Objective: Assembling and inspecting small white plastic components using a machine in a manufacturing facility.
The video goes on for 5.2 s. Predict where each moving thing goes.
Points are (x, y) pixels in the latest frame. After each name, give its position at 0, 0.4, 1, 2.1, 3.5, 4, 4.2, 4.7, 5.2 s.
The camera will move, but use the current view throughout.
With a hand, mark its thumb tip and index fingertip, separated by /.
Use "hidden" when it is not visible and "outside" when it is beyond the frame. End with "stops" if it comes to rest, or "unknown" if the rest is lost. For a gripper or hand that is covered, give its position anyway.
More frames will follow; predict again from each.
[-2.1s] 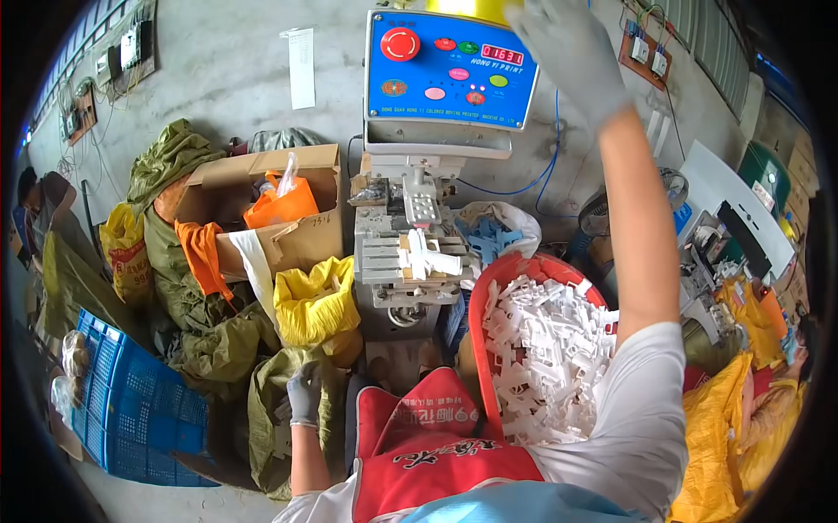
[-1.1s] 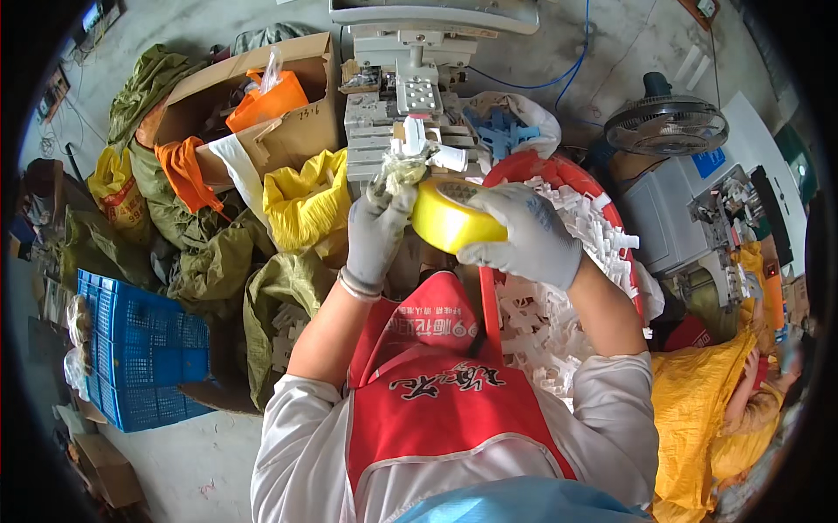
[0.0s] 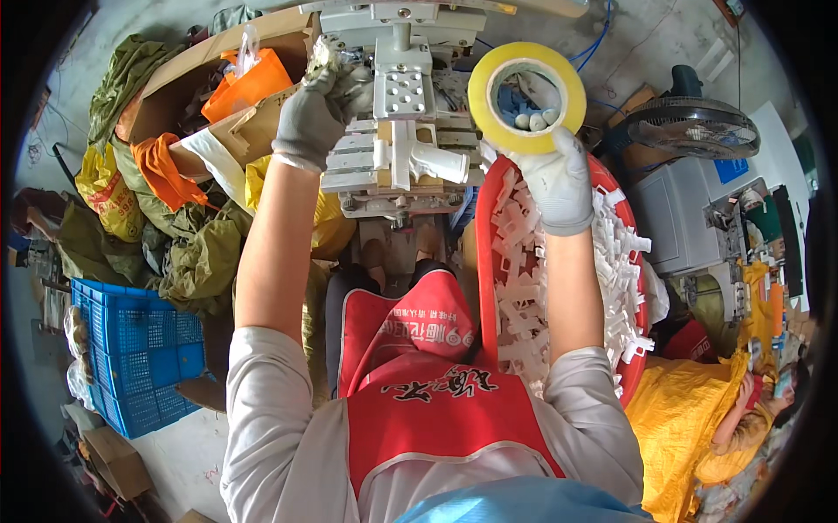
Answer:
yellow tape roll: (526, 98) (529, 120) (487, 108) (386, 212) (456, 209) (421, 244) (425, 245) (405, 253) (399, 194)
left hand: (323, 68)/(348, 64) (322, 93)/(347, 95) (289, 107)/(332, 105) (350, 52)/(384, 56) (330, 130)/(340, 118) (356, 227)/(372, 155) (385, 233)/(379, 161) (340, 137)/(348, 117) (356, 69)/(379, 64)
right hand: (562, 129)/(550, 117) (565, 147)/(546, 134) (519, 134)/(509, 105) (393, 271)/(424, 233) (450, 260)/(475, 226) (425, 280)/(454, 243) (414, 291)/(445, 252) (406, 315)/(413, 275) (398, 273)/(419, 236)

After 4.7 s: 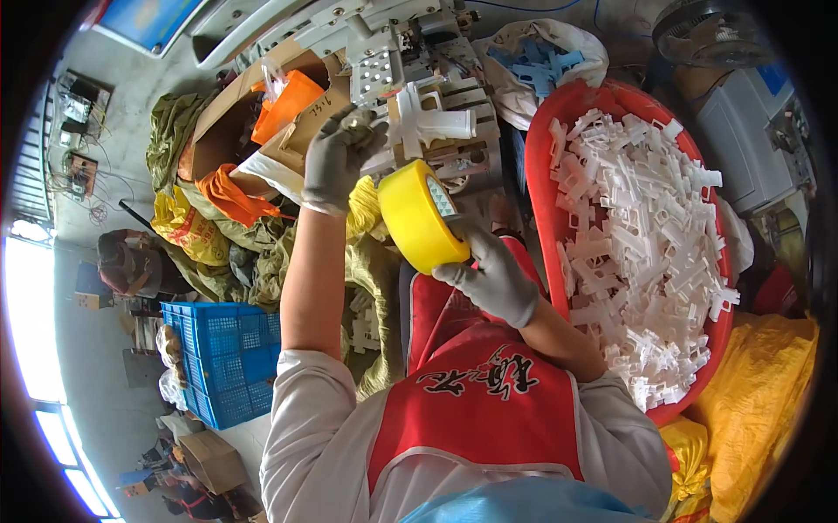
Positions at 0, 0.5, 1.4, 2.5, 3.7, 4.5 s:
yellow tape roll: (422, 217) (391, 163) (374, 174) (371, 170) (395, 179) hidden
left hand: (357, 129)/(361, 110) (351, 68)/(370, 57) unknown
right hand: (432, 277)/(434, 237) (409, 236)/(413, 196) (390, 241)/(390, 209) (378, 243)/(384, 203) (404, 238)/(410, 198) unknown

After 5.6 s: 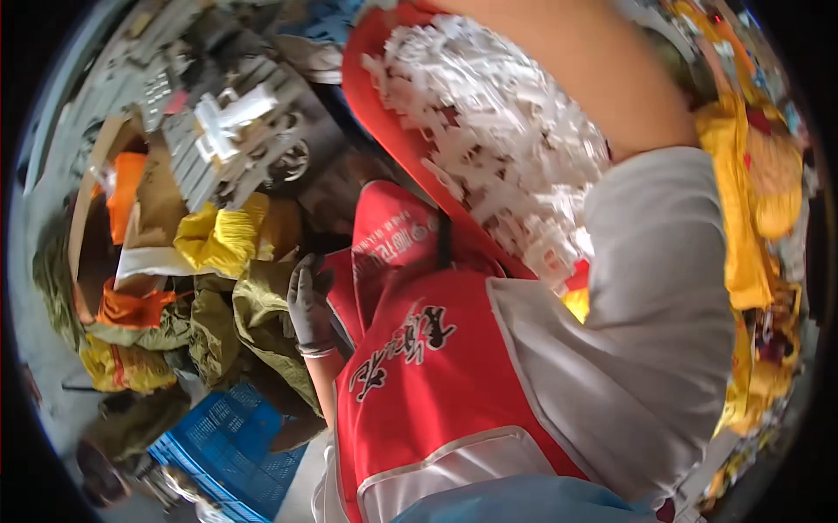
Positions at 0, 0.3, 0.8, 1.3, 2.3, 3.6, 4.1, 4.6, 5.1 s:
white plastic toy gun shell: hidden hidden hidden hidden (483, 142) (446, 139) (436, 145) stops
left hand: (303, 273)/(312, 259) (321, 290)/(329, 281) (350, 277)/(356, 269) (362, 271)/(364, 265) (253, 248)/(252, 239) (288, 285)/(287, 277) (338, 291)/(338, 284) (366, 279)/(365, 272) (383, 281)/(382, 273)
right hand: outside (490, 123)/(481, 112) (474, 138)/(482, 124) (505, 198)/(492, 178) (493, 145)/(482, 139) (467, 143)/(450, 136) (456, 148)/(441, 140) stops

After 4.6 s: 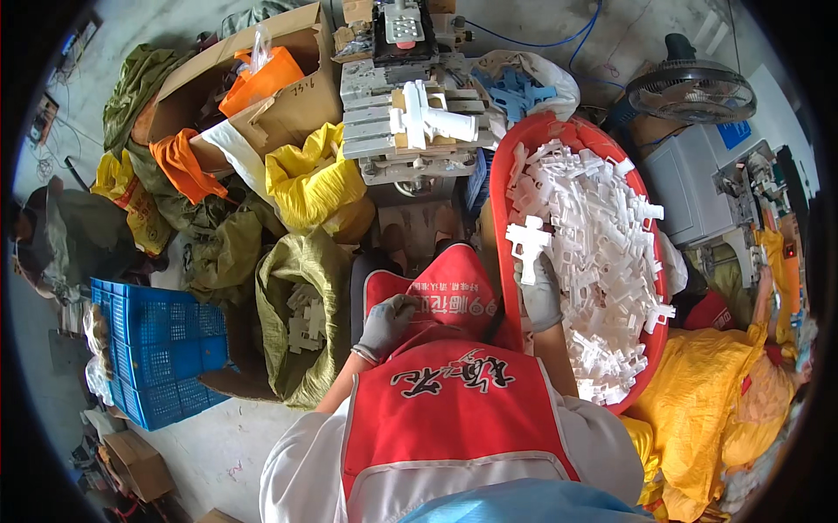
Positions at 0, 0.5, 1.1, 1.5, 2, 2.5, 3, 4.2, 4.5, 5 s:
white plastic toy gun shell: (431, 120) (431, 120) (431, 120) (431, 120) (432, 121) (333, 138) (294, 260) hidden hidden hidden
white plastic toy gun shell: (529, 245) (531, 245) (525, 244) (528, 242) (537, 203) (437, 113) (431, 120) stops
white plastic toy gun shell: hidden hidden hidden hidden hidden hidden hidden (533, 267) (533, 295) (542, 248)
left hand: (412, 309)/(414, 303) (424, 319)/(425, 313) (414, 307)/(417, 300) (359, 231)/(361, 220) (397, 130)/(400, 107) (314, 173)/(307, 164) (277, 288)/(271, 281) (339, 296)/(337, 288) (341, 268)/(339, 258) (380, 135)/(381, 112)
right hand: (540, 258)/(532, 245) (539, 258)/(532, 246) (535, 256)/(527, 245) (539, 255)/(527, 244) (548, 236)/(549, 214) (463, 136)/(450, 110) (529, 194)/(527, 170) (545, 280)/(543, 266) (541, 305)/(543, 293) (553, 269)/(548, 257)

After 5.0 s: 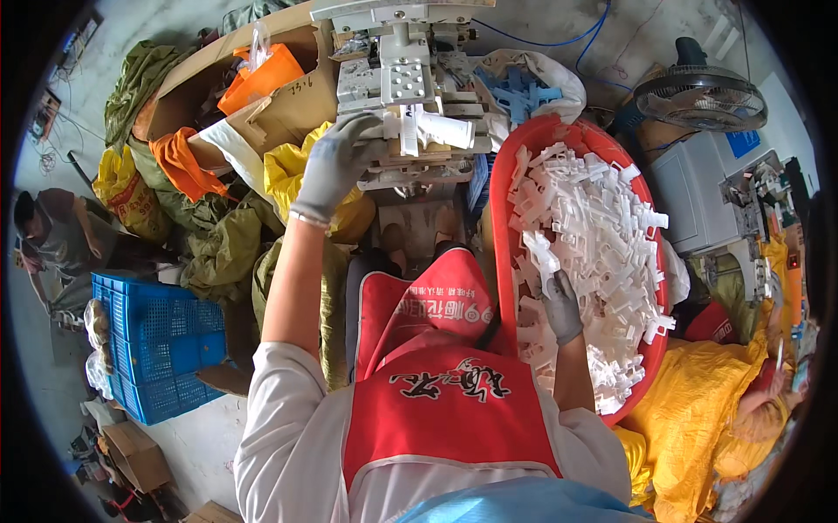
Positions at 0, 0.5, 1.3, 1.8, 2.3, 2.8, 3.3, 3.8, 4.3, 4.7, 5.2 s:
white plastic toy gun shell: (427, 128) (374, 126) (301, 309) hidden hidden hidden hidden hidden hidden hidden hidden
white plastic toy gun shell: (541, 255) (494, 133) (425, 126) (425, 126) (425, 126) (425, 126) (425, 126) (328, 158) (278, 281) hidden hidden
white plastic toy gun shell: hidden hidden hidden hidden hidden (548, 251) (540, 241) (448, 117) (426, 124) stops
left hand: (372, 140)/(373, 117) (342, 159)/(334, 139) (270, 314)/(264, 306) (320, 297)/(319, 291) (324, 281)/(324, 272) (326, 205)/(328, 190) (389, 138)/(388, 113) (304, 192)/(293, 177) (265, 306)/(259, 299) (285, 298)/(284, 290) (310, 301)/(310, 293)
right hand: (551, 278)/(546, 264) (515, 169)/(517, 139) (548, 260)/(546, 252) (525, 293)/(524, 276) (563, 311)/(561, 294) (561, 276)/(565, 258) (552, 271)/(554, 252) (479, 141)/(475, 117) (516, 181)/(519, 161) (528, 305)/(533, 296) (521, 287)/(515, 271)

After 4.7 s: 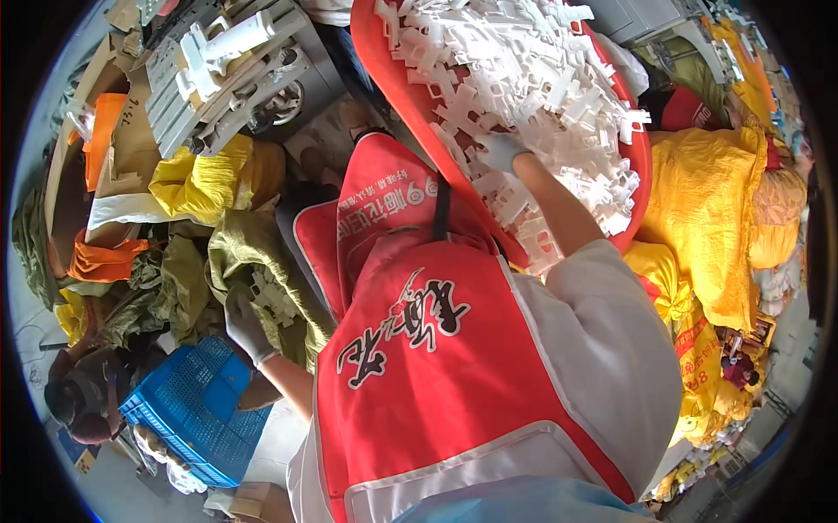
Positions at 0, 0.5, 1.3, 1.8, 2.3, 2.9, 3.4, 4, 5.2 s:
white plastic toy gun shell: (220, 52) (220, 52) (220, 52) (220, 52) (212, 47) (196, 250) (235, 299) hidden hidden
white plastic toy gun shell: hidden (452, 139) (447, 133) (457, 108) (427, 31) (219, 52) stops
left hand: (239, 296)/(234, 289) (258, 283)/(254, 275) (255, 250)/(251, 241) (180, 145)/(173, 131) (188, 93)/(178, 76) (210, 279)/(200, 275) (247, 319)/(241, 316) (268, 328)/(265, 326) (202, 91)/(185, 71)
right hand: (476, 152)/(477, 140) (459, 137)/(443, 125) (454, 149)/(444, 129) (474, 123)/(464, 109) (462, 58)/(440, 38) (269, 38)/(227, 46) (450, 98)/(441, 83) (496, 117)/(491, 109) (489, 87)/(460, 86)

